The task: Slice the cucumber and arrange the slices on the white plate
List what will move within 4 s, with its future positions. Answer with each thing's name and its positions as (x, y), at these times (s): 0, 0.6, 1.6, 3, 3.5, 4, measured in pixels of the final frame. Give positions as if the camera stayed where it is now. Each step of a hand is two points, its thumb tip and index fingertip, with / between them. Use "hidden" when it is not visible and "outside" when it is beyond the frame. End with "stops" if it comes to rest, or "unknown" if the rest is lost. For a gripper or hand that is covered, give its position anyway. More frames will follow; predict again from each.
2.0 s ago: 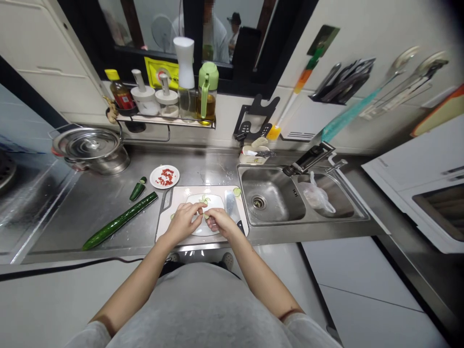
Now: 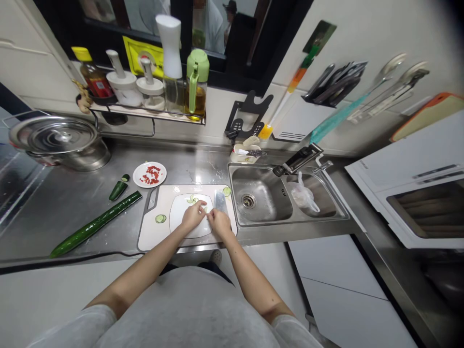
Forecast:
left hand: (204, 212)/(207, 205) (204, 211)/(205, 208) (205, 210)/(205, 207) (154, 221)/(154, 217) (159, 220)/(158, 216) (159, 219)/(160, 217)
right hand: (208, 214)/(209, 216) (209, 217)/(208, 216) (209, 216)/(208, 215) (219, 214)/(217, 211) (220, 217)/(217, 215) (215, 220)/(212, 217)

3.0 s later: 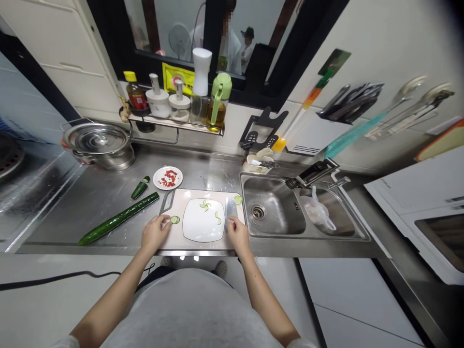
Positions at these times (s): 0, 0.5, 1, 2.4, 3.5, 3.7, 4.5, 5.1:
thin cucumber slice: (175, 219) (175, 219) (177, 218) (192, 219) (205, 226) (205, 227) (205, 226) (221, 222)
left hand: (169, 222)/(169, 218) (173, 221)/(172, 218) (173, 220)/(174, 219) (191, 217)/(190, 219) (203, 222)/(204, 226) (205, 223)/(204, 225) (207, 222)/(205, 215) (218, 225)/(216, 224)
right hand: (231, 220)/(228, 218) (231, 224)/(228, 222) (227, 226)/(223, 223) (212, 227)/(209, 223) (206, 222)/(206, 224) (206, 222)/(205, 224) (207, 223)/(208, 225) (224, 223)/(222, 223)

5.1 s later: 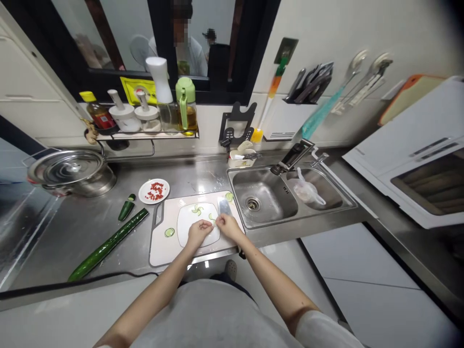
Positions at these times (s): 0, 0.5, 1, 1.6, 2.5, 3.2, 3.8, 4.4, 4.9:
left hand: (213, 226)/(211, 226) (209, 222)/(211, 221) (207, 221)/(209, 222) (208, 220)/(208, 221) (200, 216)/(200, 217) (167, 233)/(168, 229) (167, 232)/(168, 232) (169, 231)/(169, 230) (169, 233)/(166, 227)
right hand: (218, 223)/(217, 224) (217, 216)/(215, 217) (216, 215)/(213, 216) (218, 214)/(216, 212) (225, 214)/(223, 214) (218, 221)/(215, 222) (211, 225)/(208, 227) (196, 231)/(194, 233) (197, 232)/(194, 234)

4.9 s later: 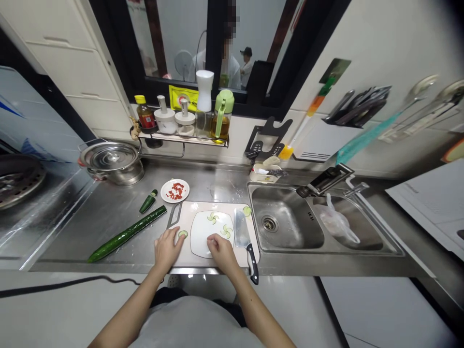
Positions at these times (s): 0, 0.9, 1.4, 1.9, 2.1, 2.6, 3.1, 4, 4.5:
thin cucumber slice: (183, 234) (205, 238) (209, 239) (211, 244) (211, 247) (210, 244) (210, 247) stops
left hand: (181, 235)/(179, 229) (205, 234)/(203, 230) (207, 232)/(206, 232) (210, 242)/(209, 232) (210, 244)/(210, 234) (206, 245)/(210, 240) (207, 245)/(210, 241) (207, 245)/(210, 241) (191, 245)/(191, 241)
right hand: (210, 242)/(207, 243) (208, 237)/(205, 237) (211, 237)/(208, 237) (212, 243)/(211, 246) (213, 245)/(211, 249) (211, 247)/(211, 249) (211, 249)/(211, 249) (213, 250)/(214, 249) (235, 251)/(234, 256)

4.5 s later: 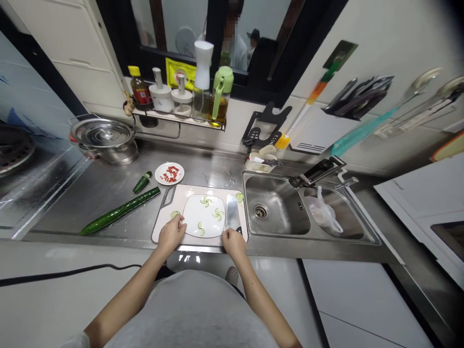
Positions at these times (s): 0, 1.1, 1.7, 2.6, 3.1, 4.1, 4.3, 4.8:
thin cucumber slice: (175, 215) (175, 215) (176, 214) (203, 221) stops
left hand: (183, 224)/(184, 221) (185, 221)/(187, 219) (173, 216)/(173, 212) (206, 220)/(203, 222) (203, 220)/(203, 222) (202, 219)/(201, 213) stops
right hand: (225, 232)/(225, 236) (224, 226)/(224, 230) (226, 226)/(226, 223) (204, 219)/(204, 224) (204, 218)/(207, 223) (203, 220)/(204, 223) (202, 219)/(204, 223) (200, 218)/(203, 219)

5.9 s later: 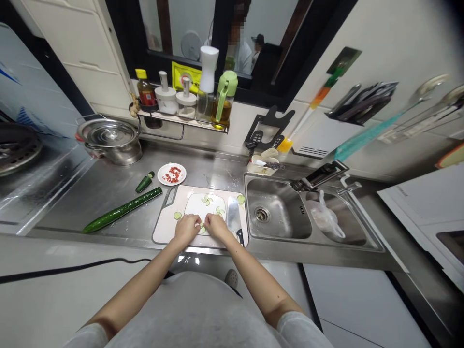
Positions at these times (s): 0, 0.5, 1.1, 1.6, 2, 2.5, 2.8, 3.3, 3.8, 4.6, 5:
thin cucumber slice: (178, 216) (178, 216) (178, 216) (178, 216) (178, 216) (178, 216) (178, 216) (178, 216) (195, 216) (197, 215) (199, 215)
left hand: (198, 225)/(200, 224) (199, 224)/(202, 224) (199, 224)/(203, 222) (193, 219)/(196, 216) (168, 214)/(168, 210) (175, 216)/(175, 212) (178, 215)/(177, 213) (178, 212)/(178, 212) (193, 210)/(192, 204) (197, 210)/(197, 204) (199, 211)/(196, 201)
right hand: (206, 224)/(206, 223) (207, 222)/(208, 222) (206, 228)/(206, 228) (207, 230)/(206, 230) (222, 226)/(219, 228) (226, 229)/(222, 230) (226, 229)/(222, 230) (224, 229)/(220, 231) (204, 212)/(201, 209) (201, 211)/(199, 215) (202, 211)/(201, 214)

